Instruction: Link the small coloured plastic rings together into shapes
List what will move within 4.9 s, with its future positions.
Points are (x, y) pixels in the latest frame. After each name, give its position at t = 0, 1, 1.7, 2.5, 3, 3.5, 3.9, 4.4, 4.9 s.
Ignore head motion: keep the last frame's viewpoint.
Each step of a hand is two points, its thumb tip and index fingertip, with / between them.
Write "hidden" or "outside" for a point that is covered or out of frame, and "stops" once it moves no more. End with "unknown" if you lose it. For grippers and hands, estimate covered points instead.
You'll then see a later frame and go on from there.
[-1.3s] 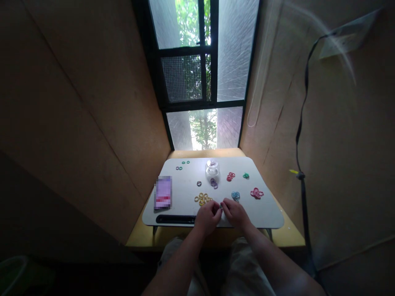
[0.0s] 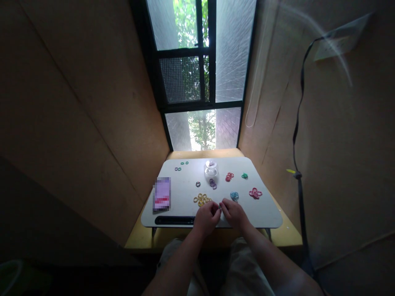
left hand: (219, 209)/(218, 213) (219, 209)/(218, 211) (218, 208)/(217, 211) (218, 208)/(217, 209) (218, 210)/(217, 212) (217, 206)/(216, 208) (217, 206)/(217, 207) (216, 205)/(216, 204) (216, 205)/(214, 202)
right hand: (221, 204)/(224, 211) (221, 204)/(224, 211) (221, 204)/(224, 212) (221, 204)/(223, 211) (221, 203)/(224, 211) (222, 203)/(223, 210) (223, 209)/(217, 198) stops

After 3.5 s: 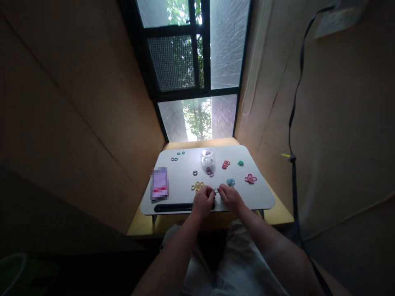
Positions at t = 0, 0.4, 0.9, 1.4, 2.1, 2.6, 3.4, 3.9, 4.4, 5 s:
right hand: (219, 189)/(220, 195) (220, 194)/(214, 185) (219, 193)/(213, 185) (220, 192)/(214, 185) (219, 197)/(213, 191) (219, 195)/(216, 194) stops

